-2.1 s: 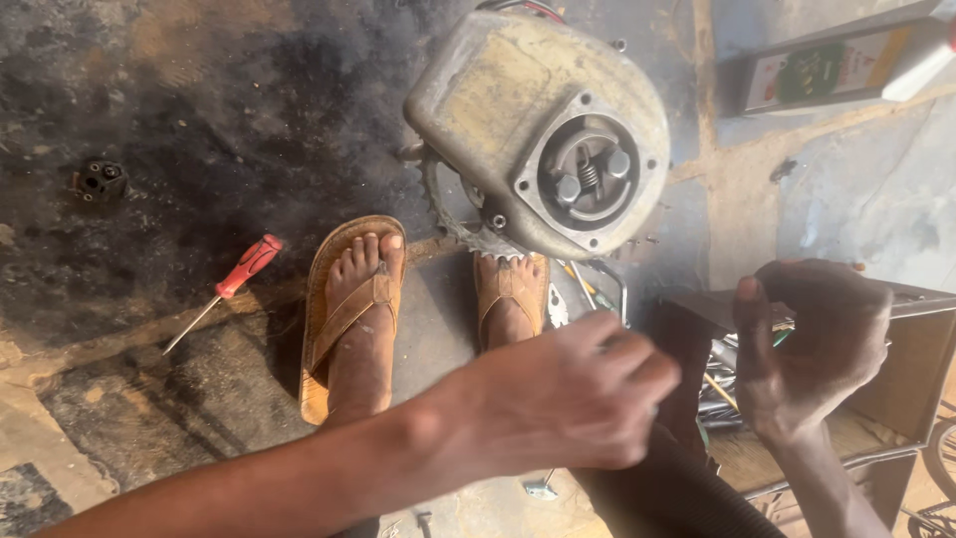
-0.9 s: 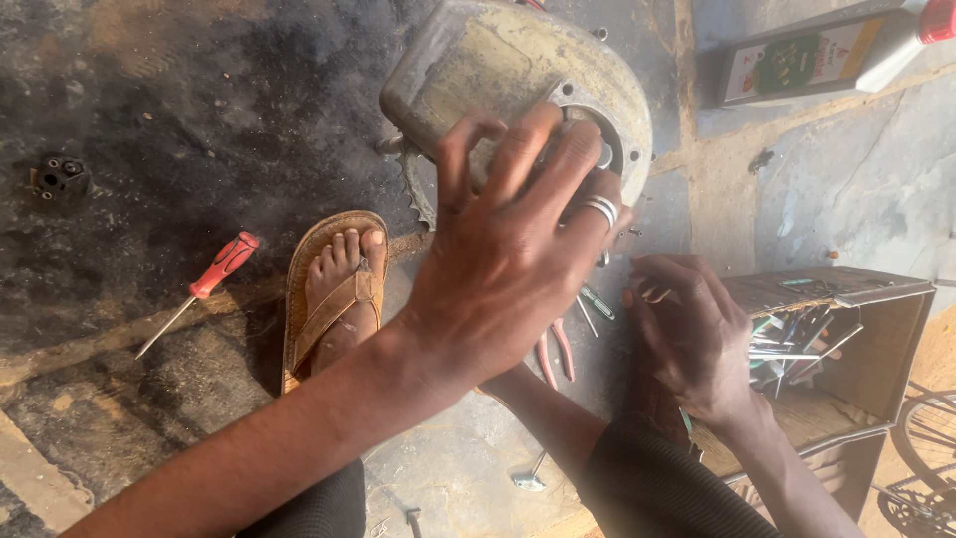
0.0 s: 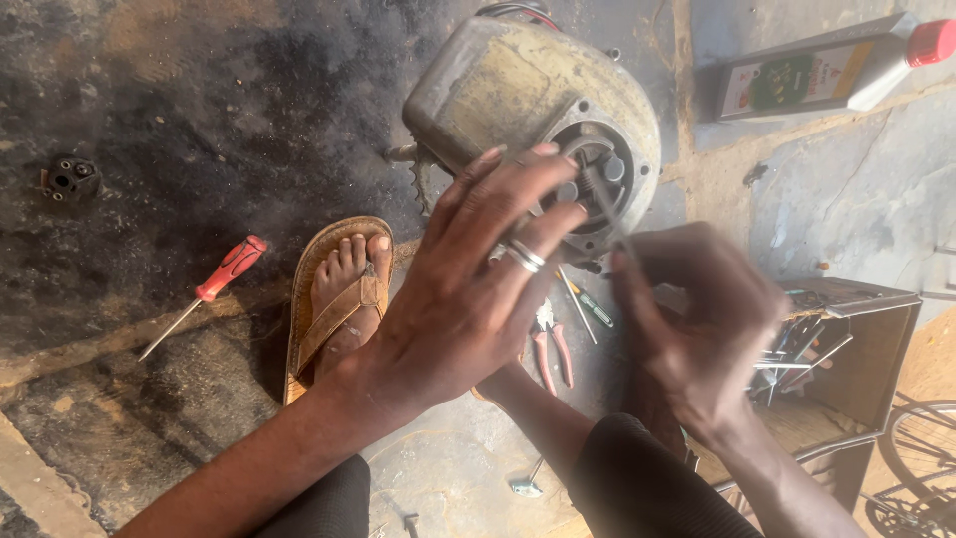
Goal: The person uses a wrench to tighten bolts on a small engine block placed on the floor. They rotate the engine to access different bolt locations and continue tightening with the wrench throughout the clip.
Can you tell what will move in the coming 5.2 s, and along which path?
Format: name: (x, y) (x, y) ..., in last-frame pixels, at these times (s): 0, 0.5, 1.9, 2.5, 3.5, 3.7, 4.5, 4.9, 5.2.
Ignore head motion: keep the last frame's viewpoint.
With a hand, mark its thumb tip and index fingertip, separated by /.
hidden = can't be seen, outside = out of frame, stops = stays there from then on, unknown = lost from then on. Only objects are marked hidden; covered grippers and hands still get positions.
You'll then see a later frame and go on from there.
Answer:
dark L-shaped hex wrench: (606, 209) (647, 292) (637, 284) (662, 292) (658, 300) (644, 296) (633, 263) (629, 287) (626, 275)
left hand: (561, 254)/(580, 206) (587, 296)/(594, 288) (590, 279)/(605, 282) (600, 281)/(611, 275) (592, 280)/(595, 283) (594, 280)/(601, 279) (605, 286)/(602, 263) (605, 301)/(605, 274) (605, 299)/(594, 274)
right hand: (621, 241)/(624, 247) (711, 306)/(693, 282) (682, 344)/(663, 282) (723, 274)/(719, 270) (690, 346)/(681, 293) (687, 330)/(673, 303) (692, 286)/(718, 257) (738, 327)/(673, 291) (653, 306)/(671, 298)

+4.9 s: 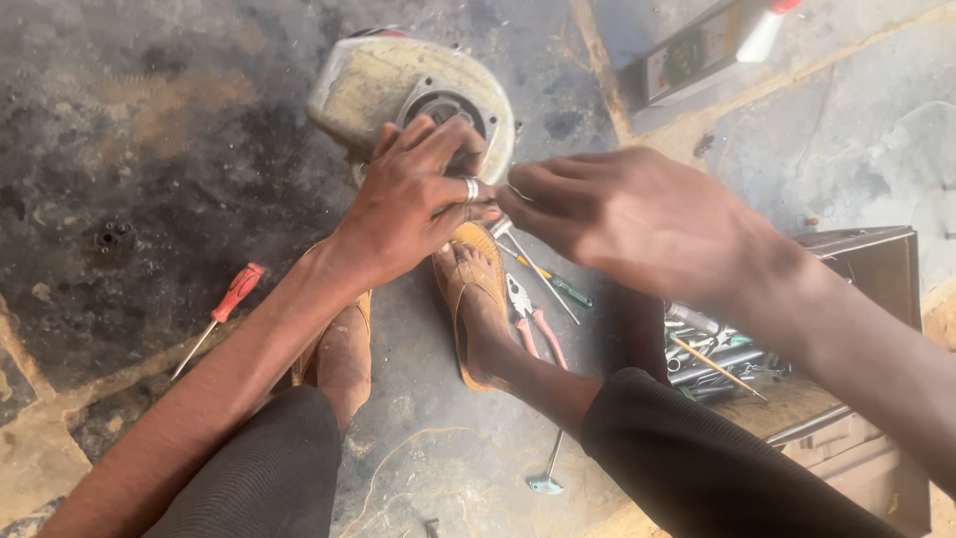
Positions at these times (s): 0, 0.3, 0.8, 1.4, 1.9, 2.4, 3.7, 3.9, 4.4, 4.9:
small grey metal engine block: (412, 108) (420, 108) (415, 111) (416, 105) (422, 102) (420, 101) (425, 88) (402, 102) (377, 108) (378, 110)
dark L-shaped hex wrench: (496, 200) (497, 195) (498, 186) (500, 176) (499, 181) (494, 182) hidden hidden hidden hidden
left hand: (494, 224)/(491, 204) (496, 224)/(483, 206) (493, 218)/(478, 198) (494, 206)/(480, 189) (490, 206)/(482, 186) (492, 202)/(483, 185) (484, 193)/(467, 182) (452, 206)/(449, 185) (425, 208)/(416, 194) (432, 207)/(429, 191)
right hand: (572, 204)/(515, 187) (493, 197)/(517, 194) (554, 194)/(504, 168) (525, 175)/(505, 140) (499, 156)/(517, 163) (542, 166)/(528, 151) (535, 192)/(484, 177) (493, 222)/(469, 201) (471, 196)/(482, 197) (454, 181)/(448, 161)

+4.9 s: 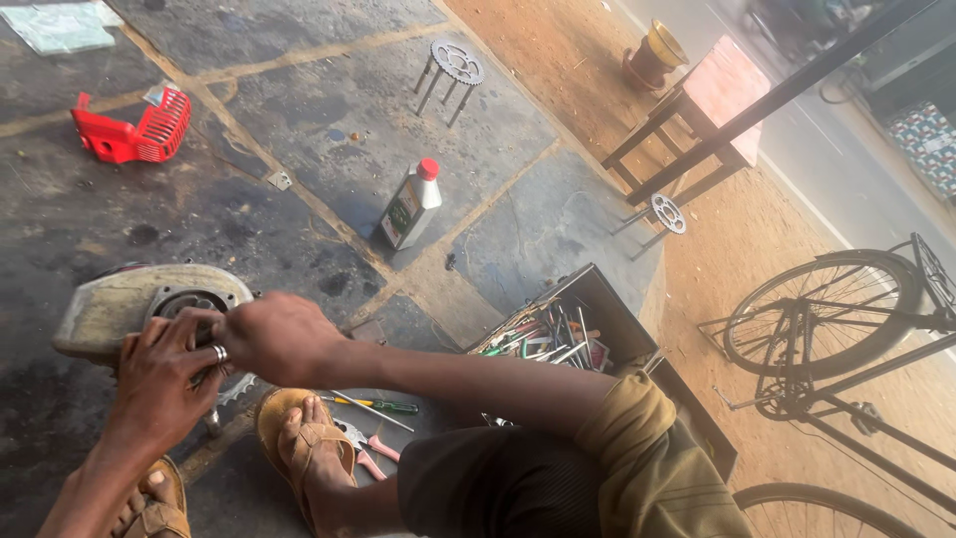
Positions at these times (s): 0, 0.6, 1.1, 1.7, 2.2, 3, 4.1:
small grey metal engine block: (155, 320) (165, 311) (162, 309) (163, 318) (175, 313) (183, 314) (171, 323)
right hand: (221, 343)/(218, 332) (243, 341)/(254, 338) (266, 347)/(255, 339) (258, 335)/(210, 319) (267, 352)/(204, 353) (266, 350)/(232, 351) (235, 367)/(197, 357)

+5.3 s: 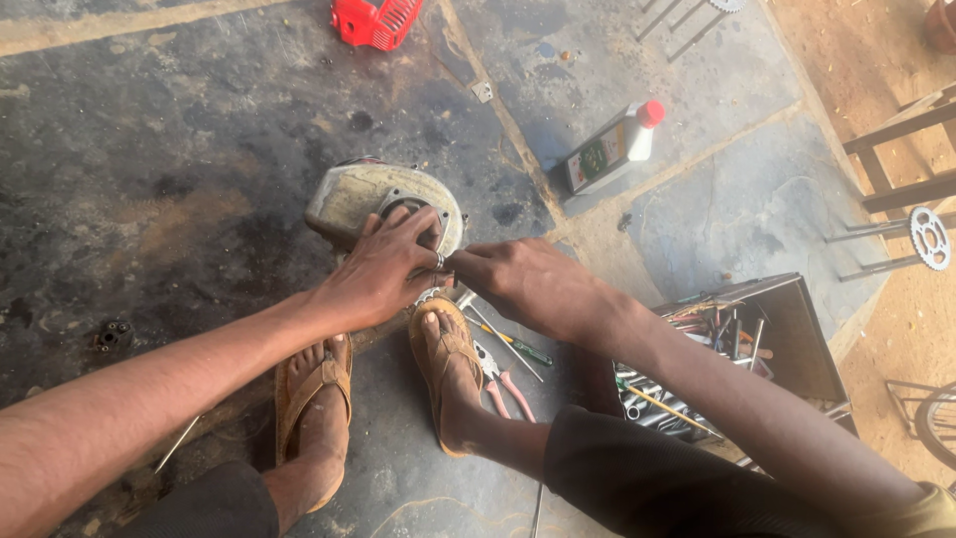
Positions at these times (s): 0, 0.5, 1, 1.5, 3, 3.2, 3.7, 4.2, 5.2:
left hand: (443, 289)/(425, 283) (442, 286)/(418, 289) (444, 292)/(438, 282) (440, 286)/(436, 281) (443, 282)/(419, 279) (446, 289)/(424, 280) (454, 286)/(448, 274) (454, 288)/(444, 271) (448, 286)/(431, 279)
right hand: (478, 287)/(446, 264) (490, 276)/(437, 261) (476, 266)/(431, 247) (470, 272)/(485, 275) (483, 268)/(435, 241) (484, 274)/(458, 260) (466, 261)/(477, 268) (475, 274)/(486, 274) (504, 269)/(450, 249)

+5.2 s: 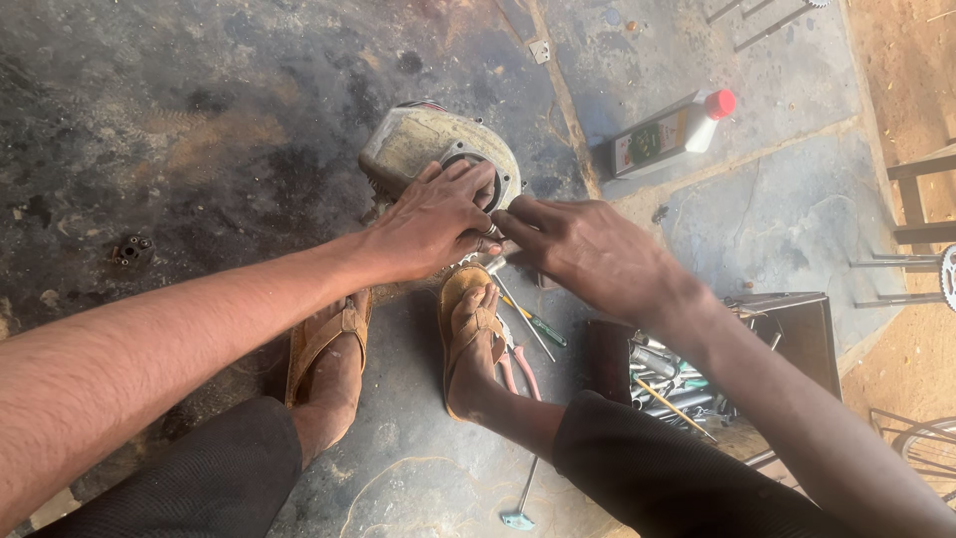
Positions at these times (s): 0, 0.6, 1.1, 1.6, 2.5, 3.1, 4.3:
small grey metal engine block: (441, 163) (441, 163) (443, 165) (444, 163) (443, 164) (445, 165) (456, 180)
left hand: (492, 256)/(473, 244) (484, 253)/(471, 250) (488, 256)/(473, 247) (487, 246)/(482, 236) (488, 257)/(477, 249) (472, 252)/(484, 239) (425, 259)/(523, 180)
right hand: (557, 247)/(506, 217) (546, 258)/(494, 236) (542, 238)/(499, 223) (532, 241)/(538, 234) (532, 225)/(529, 235) (507, 239)/(487, 208) (493, 243)/(508, 233)

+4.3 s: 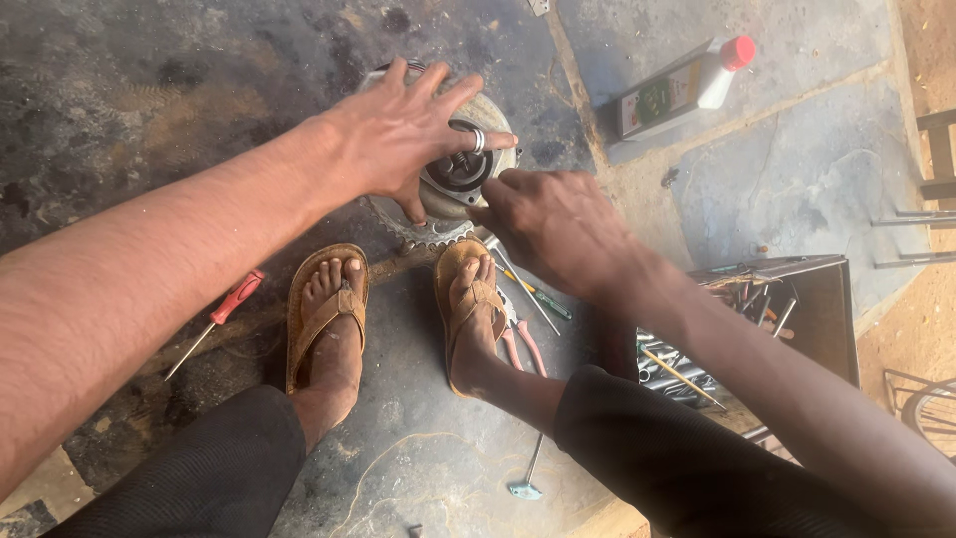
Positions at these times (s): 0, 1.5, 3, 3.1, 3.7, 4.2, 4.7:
left hand: (411, 234)/(513, 145) (479, 241)/(483, 137) (477, 240)/(487, 137) (478, 238)/(490, 133) (479, 239)/(491, 125) (478, 238)/(467, 140) (474, 240)/(490, 130)
right hand: (480, 216)/(497, 205) (595, 200)/(559, 82) (543, 216)/(521, 142) (534, 215)/(514, 143) (499, 221)/(480, 155) (541, 182)/(502, 140) (529, 211)/(461, 195)

